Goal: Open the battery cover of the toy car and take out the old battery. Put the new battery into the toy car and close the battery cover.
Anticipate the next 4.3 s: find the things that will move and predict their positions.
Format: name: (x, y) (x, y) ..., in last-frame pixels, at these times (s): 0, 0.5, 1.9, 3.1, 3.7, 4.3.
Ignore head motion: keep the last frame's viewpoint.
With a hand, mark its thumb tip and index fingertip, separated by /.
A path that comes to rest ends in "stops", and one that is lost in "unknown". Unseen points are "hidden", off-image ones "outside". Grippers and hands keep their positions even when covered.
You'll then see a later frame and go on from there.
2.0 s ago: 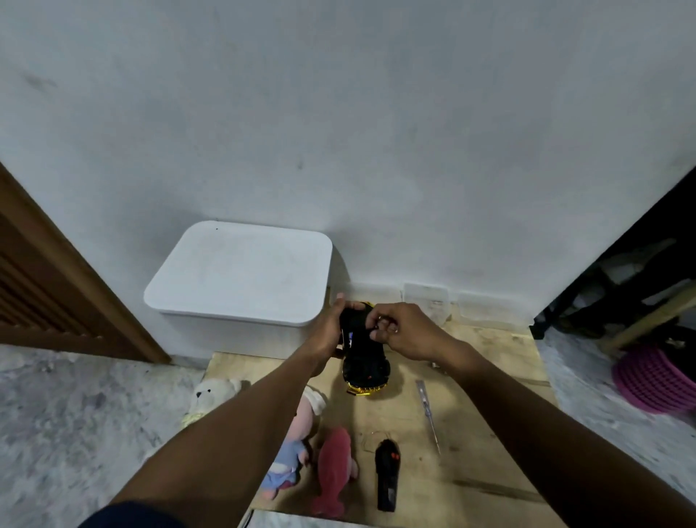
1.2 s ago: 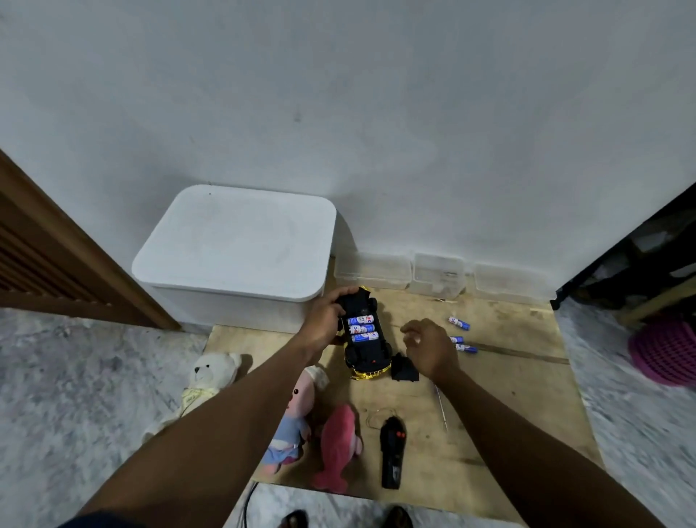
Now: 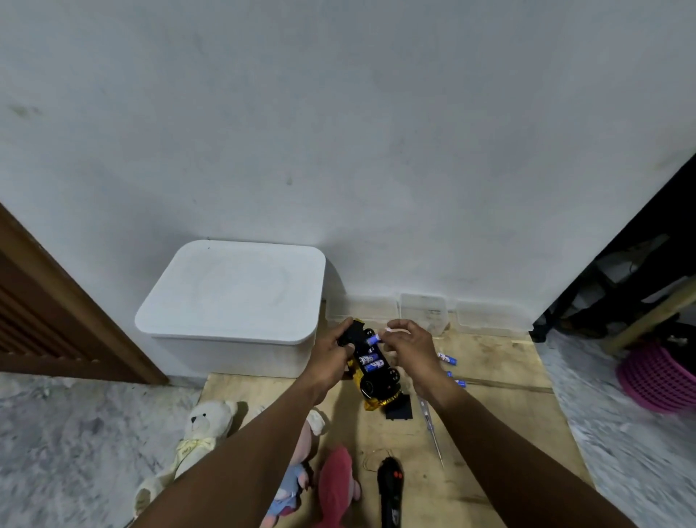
black and gold toy car: (371, 366) (370, 365) (366, 351) (369, 380) (359, 386) (428, 318)
blue and white batteries: (372, 354) (383, 345) (384, 348) (432, 342) (427, 362) (527, 334)
left hand: (349, 347)/(354, 317) (349, 343)/(355, 314) (352, 334)/(347, 308) (354, 367)/(354, 344) (354, 364)/(347, 342) (455, 322)/(461, 315)
right hand: (381, 330)/(385, 326) (361, 356)/(366, 348) (377, 342)/(373, 339) (421, 314)/(412, 323) (403, 340)/(406, 349) (494, 333)/(524, 340)

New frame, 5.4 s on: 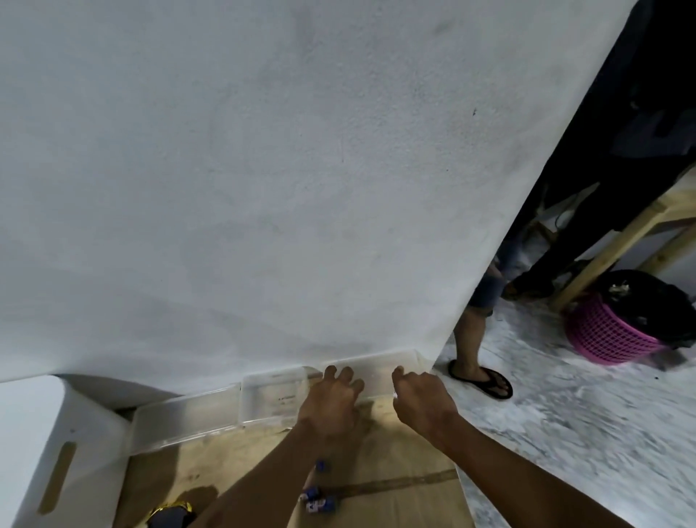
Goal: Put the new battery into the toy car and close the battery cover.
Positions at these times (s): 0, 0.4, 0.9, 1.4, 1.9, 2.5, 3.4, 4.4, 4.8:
black and gold toy car: (171, 518) (171, 518) (171, 518) (171, 518) (171, 518) (171, 518) outside stops
blue and white batteries: (398, 429) (403, 421) (368, 387) (370, 380) stops
blue and white batteries: (318, 493) (318, 493) (318, 493) (318, 493) (318, 493) (318, 493) (307, 491) (295, 490) (291, 489)
clear plastic box lid: (372, 369) (384, 365) (383, 359) (379, 375) (372, 374) (367, 382) stops
left hand: (358, 403)/(355, 383) (357, 387)/(355, 371) (360, 378)/(352, 373) (351, 407)/(355, 378) (346, 405)/(352, 380) (216, 466)/(227, 439) (171, 524)/(167, 494) outside/(166, 505) outside/(165, 502)
right hand: (407, 416)/(409, 384) (382, 424)/(395, 416) (365, 394)/(362, 386) (397, 390)/(387, 372) (410, 415)/(395, 386) (357, 462)/(332, 435) (315, 514)/(295, 488) (298, 499)/(294, 470) (301, 498)/(293, 479)

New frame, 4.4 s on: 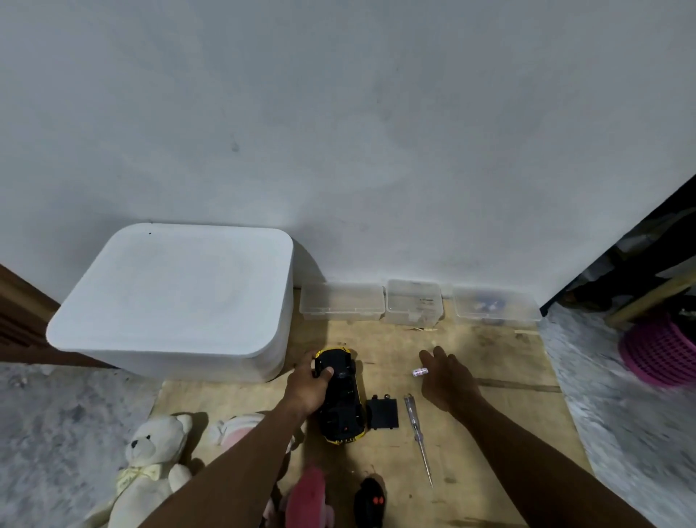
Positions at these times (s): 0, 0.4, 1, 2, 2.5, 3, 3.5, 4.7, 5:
black and gold toy car: (339, 394) (338, 395) (355, 376) (387, 354) (377, 358) (368, 365) (367, 369) (363, 362) (353, 365)
blue and white batteries: (420, 372) (416, 371) (433, 356) (403, 324) (377, 331) (364, 339) (366, 338) (361, 341) (352, 342)
left hand: (331, 370)/(324, 355) (331, 369)/(322, 353) (340, 344)/(339, 332) (357, 319)/(363, 308) (353, 319)/(355, 305) (346, 325)/(348, 312) (345, 328)/(344, 315) (342, 320)/(346, 309) (332, 323)/(331, 309)
right hand: (426, 377)/(422, 357) (428, 377)/(420, 364) (436, 327)/(430, 341) (385, 320)/(402, 322) (380, 317)/(383, 314) (415, 308)/(401, 331) (370, 341)/(373, 325) (373, 344)/(351, 328) (383, 336)/(369, 310)

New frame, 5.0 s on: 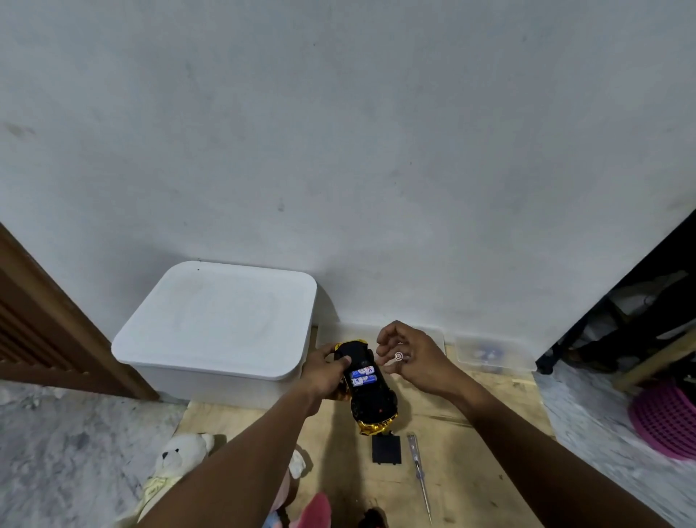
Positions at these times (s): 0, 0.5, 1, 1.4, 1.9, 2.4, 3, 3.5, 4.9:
black and gold toy car: (368, 386) (367, 387) (374, 384) (370, 377) (367, 372) (367, 373) (354, 391) (351, 391) (372, 374)
black battery cover: (386, 449) (386, 449) (386, 449) (386, 449) (386, 449) (386, 449) (385, 448) (390, 425) (374, 369)
blue and white batteries: (363, 376) (365, 376) (369, 371) (368, 367) (366, 367) (367, 369) (354, 387) (351, 387) hidden
left hand: (347, 357)/(346, 345) (348, 357)/(346, 346) (352, 355)/(350, 345) (349, 351)/(346, 342) (350, 346)/(346, 334) (360, 367)/(359, 342) (343, 387)/(344, 358) (343, 373)/(337, 355) (357, 348)/(358, 333)
right hand: (391, 369)/(380, 345) (385, 353)/(392, 321) (372, 373)/(381, 358) (369, 372)/(384, 359) (374, 369)/(376, 369) (380, 365)/(382, 362) (387, 462)/(386, 431) (399, 417)/(394, 417) (386, 354)/(374, 351)

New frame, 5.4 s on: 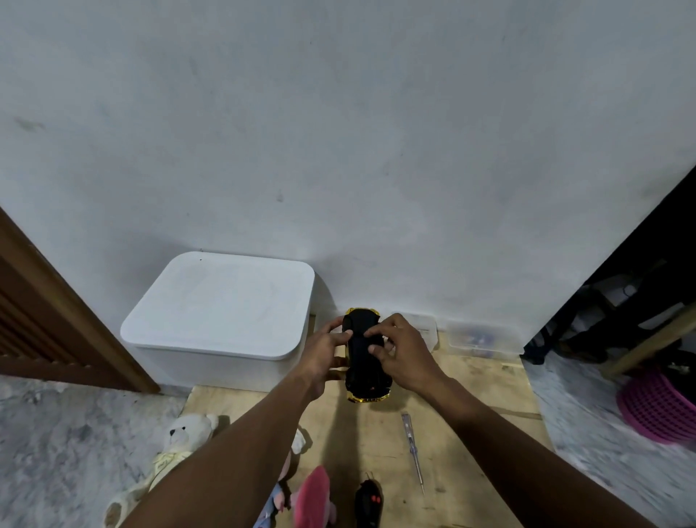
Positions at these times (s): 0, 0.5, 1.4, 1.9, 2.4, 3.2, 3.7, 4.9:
black and gold toy car: (367, 355) (364, 354) (363, 356) (362, 358) (352, 369) (361, 372) stops
black battery cover: (367, 349) (363, 350) (362, 350) (361, 354) (352, 363) (364, 366) stops
clear-handled screwdriver: (412, 447) (412, 447) (412, 447) (412, 447) (412, 447) (384, 306) (376, 310) (364, 310)
left hand: (349, 332)/(352, 320) (363, 344)/(355, 322) (368, 351)/(359, 326) (364, 350)/(358, 326) (347, 350)/(363, 334) (365, 345)/(369, 346) stops
right hand: (370, 346)/(364, 332) (373, 338)/(373, 333) (370, 334)/(370, 335) (367, 337)/(368, 338) (400, 433)/(412, 414) (387, 315)/(397, 272) (381, 316)/(383, 276) (363, 307)/(366, 281)

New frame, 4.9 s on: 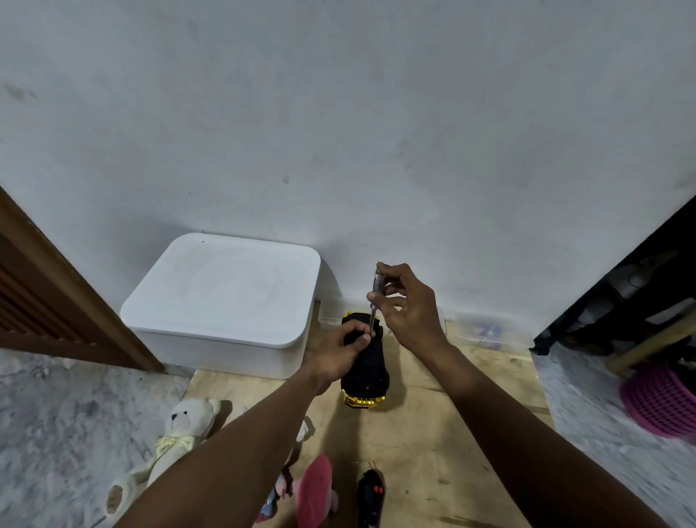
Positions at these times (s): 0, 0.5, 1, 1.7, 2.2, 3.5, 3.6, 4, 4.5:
black and gold toy car: (363, 360) (362, 359) (357, 357) (361, 357) (357, 359) (350, 352) (349, 352) (361, 350) (349, 368)
black battery cover: (367, 355) (366, 355) (360, 351) (364, 353) (361, 355) (350, 345) (348, 345) (363, 343) hidden
clear-handled screwdriver: (374, 302) (374, 302) (372, 299) (374, 301) (371, 305) (418, 282) (422, 284) (426, 295) (434, 300)
left hand: (369, 334)/(374, 338) (366, 332)/(373, 335) (360, 330)/(369, 332) (363, 332)/(373, 333) (355, 335)/(367, 323) (350, 320)/(365, 338) (344, 318)/(363, 335) (348, 328)/(365, 328) (374, 361)/(349, 331)
right hand: (372, 296)/(376, 270) (375, 295)/(379, 273) (377, 295)/(379, 276) (368, 291)/(377, 272) (369, 297)/(376, 278) (423, 275)/(452, 251) (428, 277)/(456, 254) (432, 283)/(456, 262) (436, 291)/(456, 269)

